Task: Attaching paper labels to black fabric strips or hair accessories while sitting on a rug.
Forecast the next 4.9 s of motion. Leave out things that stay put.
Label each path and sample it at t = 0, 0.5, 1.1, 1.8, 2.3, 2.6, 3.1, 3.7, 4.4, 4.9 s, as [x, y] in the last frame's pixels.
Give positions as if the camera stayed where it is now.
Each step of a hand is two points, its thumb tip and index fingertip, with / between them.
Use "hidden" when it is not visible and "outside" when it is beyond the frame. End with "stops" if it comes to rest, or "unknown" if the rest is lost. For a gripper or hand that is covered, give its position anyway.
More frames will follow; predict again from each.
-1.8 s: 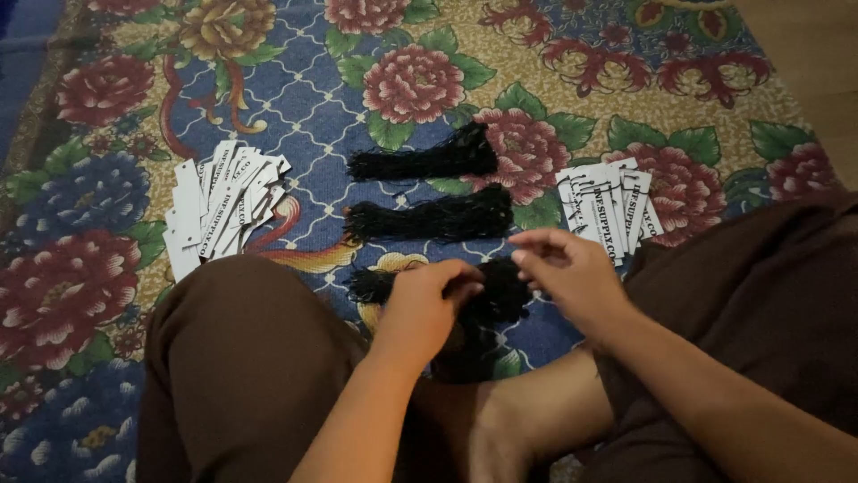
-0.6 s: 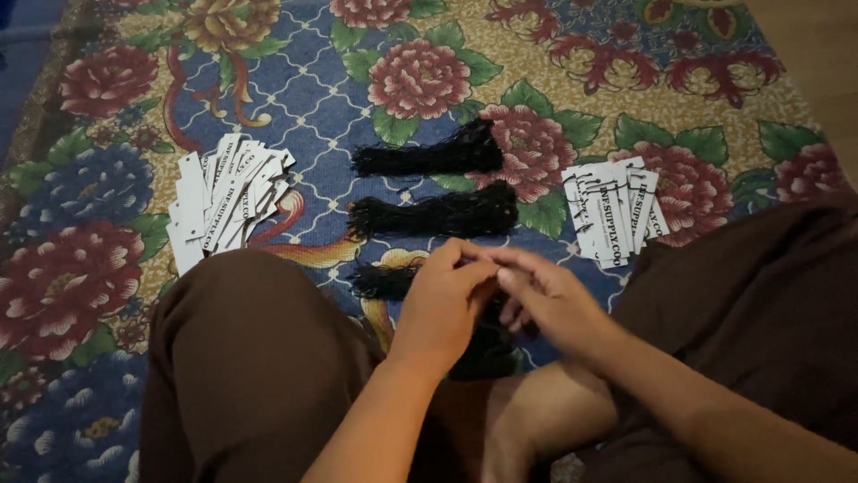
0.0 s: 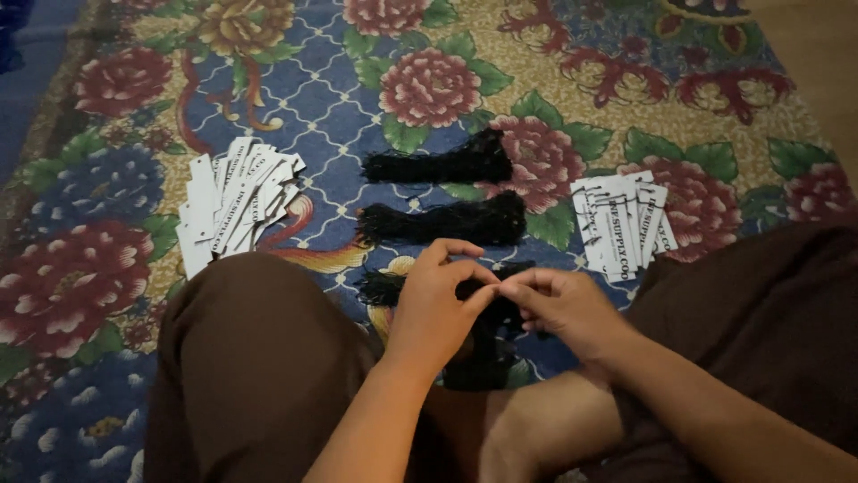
white printed paper label: hidden hidden hidden [297, 208] [485, 255] [505, 268] [498, 283] [512, 292] [506, 312] [510, 303]
thin black string: [499, 287] [504, 283] [510, 283] [506, 280] [515, 272] [516, 273] [507, 281] [520, 269] [503, 276] [490, 255]
left hand: [495, 284]/[495, 284] [427, 245]/[431, 246] [312, 250]/[280, 236] [297, 225]/[263, 224] [461, 281]/[471, 258] [504, 300]/[495, 299] [491, 304]/[511, 260] [505, 308]/[514, 260] [496, 281]/[497, 281] [420, 231]/[425, 225]
right hand: [512, 291]/[507, 290] [512, 285]/[511, 284] [517, 283]/[514, 286] [518, 281]/[514, 284] [527, 276]/[523, 274] [526, 275]/[523, 273] [511, 284]/[509, 279] [526, 273]/[524, 271] [511, 285]/[509, 282] [526, 270]/[521, 269]

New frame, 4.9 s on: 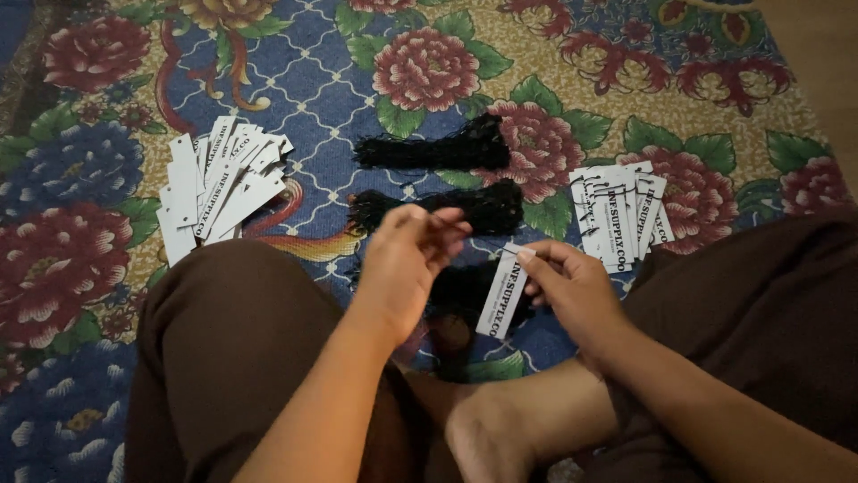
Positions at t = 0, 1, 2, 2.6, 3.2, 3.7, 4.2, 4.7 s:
white printed paper label: [504, 291] [578, 298] [544, 309] [540, 322] [525, 314] [527, 328] [522, 316] [482, 314]
thin black string: [485, 241] [492, 243] [478, 259] [492, 271] [497, 262] [503, 272] [494, 268] [492, 260]
left hand: [415, 216]/[421, 210] [455, 243]/[454, 243] [468, 247]/[463, 243] [499, 281]/[485, 273] [484, 266]/[493, 266] [491, 279]/[495, 277] [484, 271]/[491, 266] [479, 268]/[476, 262]
right hand: [521, 258]/[516, 256] [553, 232]/[518, 227] [516, 268]/[493, 255] [503, 286]/[494, 256] [530, 257]/[528, 242] [535, 258]/[537, 246] [530, 266]/[528, 256] [511, 275]/[507, 258]

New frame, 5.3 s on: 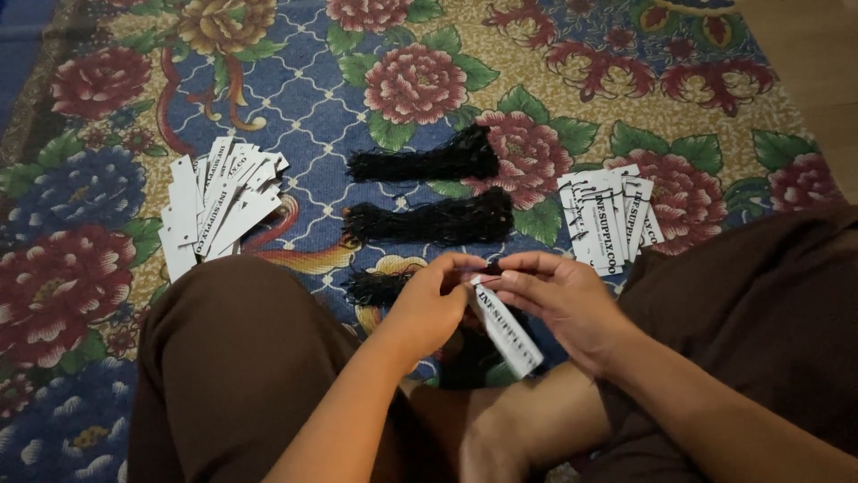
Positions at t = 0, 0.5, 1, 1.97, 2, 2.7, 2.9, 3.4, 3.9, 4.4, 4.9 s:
white printed paper label: [505, 329] [528, 323] [505, 310] [467, 215] [470, 211] [531, 296] [525, 274] [532, 313] [484, 291] [471, 222] [518, 332]
thin black string: [479, 275] [497, 275] [477, 282] [470, 271] [470, 270] [485, 313] [488, 305] [498, 288] [473, 283] [453, 260] [486, 300]
left hand: [471, 289]/[488, 270] [490, 287]/[489, 271] [469, 289]/[472, 280] [441, 242]/[433, 238] [440, 239]/[432, 234] [481, 305]/[477, 295] [476, 291]/[479, 285] [490, 295]/[491, 280] [456, 288]/[460, 278] [435, 242]/[434, 235] [479, 305]/[485, 292]
right hand: [506, 277]/[502, 267] [522, 261]/[522, 254] [494, 296]/[490, 282] [496, 283]/[496, 273] [497, 282]/[497, 272] [513, 277]/[507, 256] [520, 269]/[516, 245] [527, 258]/[521, 241] [534, 250]/[522, 230] [504, 296]/[497, 276] [520, 271]/[511, 256]

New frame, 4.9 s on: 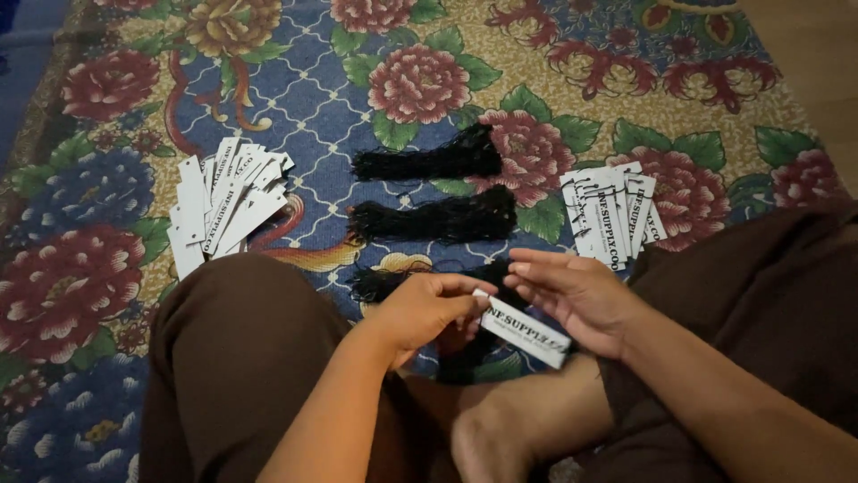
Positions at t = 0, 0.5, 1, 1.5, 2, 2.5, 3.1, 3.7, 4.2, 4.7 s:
white printed paper label: [523, 330] [493, 247] [501, 238] [528, 330] [515, 324] [523, 318] [607, 233] [610, 226] [614, 218] [614, 218]
thin black string: [491, 298] [478, 275] [481, 273] [482, 305] [481, 295] [489, 285] [601, 209] hidden hidden hidden
left hand: [483, 302]/[490, 289] [460, 261]/[458, 257] [462, 251]/[461, 242] [480, 299]/[482, 295] [473, 301]/[473, 286] [490, 292]/[491, 274] [456, 264]/[448, 246] [462, 277]/[455, 264] [474, 286]/[467, 277] [466, 267]/[463, 271]
right hand: [525, 269]/[516, 254] [506, 285]/[501, 267] [506, 287]/[502, 278] [505, 298]/[495, 287] [494, 295]/[492, 286] [499, 297]/[496, 278] [617, 208]/[621, 201] [591, 227]/[567, 203] [510, 282]/[509, 267] [515, 274]/[509, 261]

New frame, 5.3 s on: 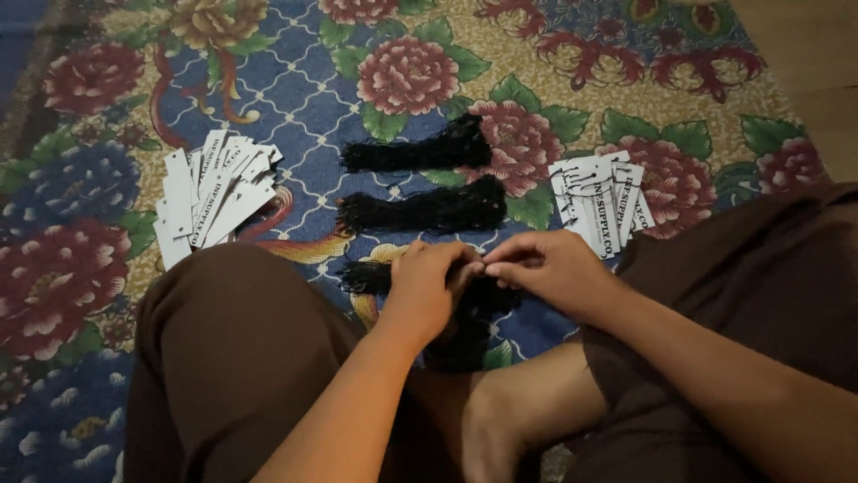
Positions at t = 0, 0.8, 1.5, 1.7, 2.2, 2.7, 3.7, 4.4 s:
thin black string: [483, 267] [510, 227] [490, 278] [487, 264] [487, 220] [474, 222] [491, 272] [496, 268]
left hand: [476, 264]/[476, 265] [458, 275]/[456, 272] [495, 295]/[491, 258] [489, 284]/[490, 264] [424, 229]/[424, 231] [410, 223]/[410, 217] [485, 276]/[486, 272] [311, 239]/[270, 217]
right hand: [501, 272]/[490, 260] [570, 187]/[556, 179] [498, 284]/[494, 281] [502, 271]/[493, 264] [549, 212]/[550, 208] [543, 236]/[536, 220] [506, 281]/[501, 277] [509, 274]/[506, 270]

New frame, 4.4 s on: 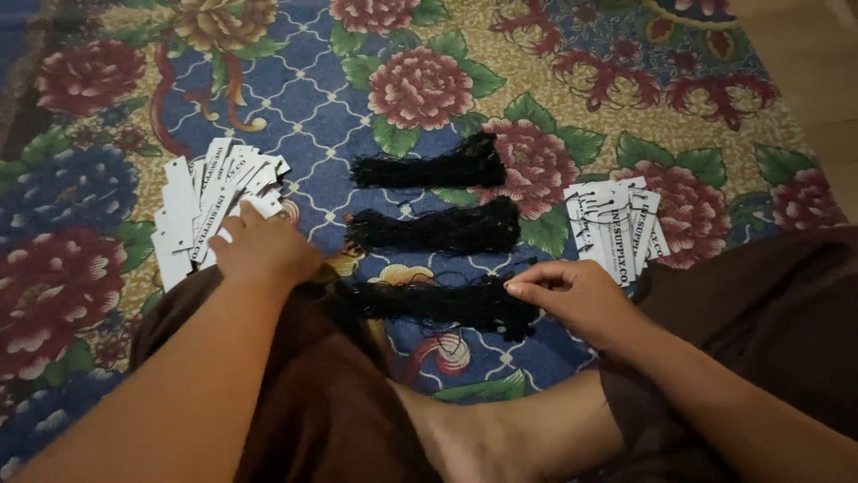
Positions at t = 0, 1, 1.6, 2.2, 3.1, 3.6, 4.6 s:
white printed paper label: [251, 215] [489, 333] [496, 333] [498, 331] [490, 324] [512, 313] [573, 312]
left hand: [312, 247]/[270, 222] [496, 293]/[501, 281] [503, 298]/[492, 282] [500, 300]/[500, 289] [492, 277]/[485, 276] [489, 277]/[492, 276] [498, 295]/[498, 292]
right hand: [518, 292]/[515, 287] [515, 302]/[509, 295] [518, 296]/[507, 292] [520, 290]/[507, 292] [506, 308]/[507, 282] [510, 294]/[508, 297] [533, 271]/[493, 265]

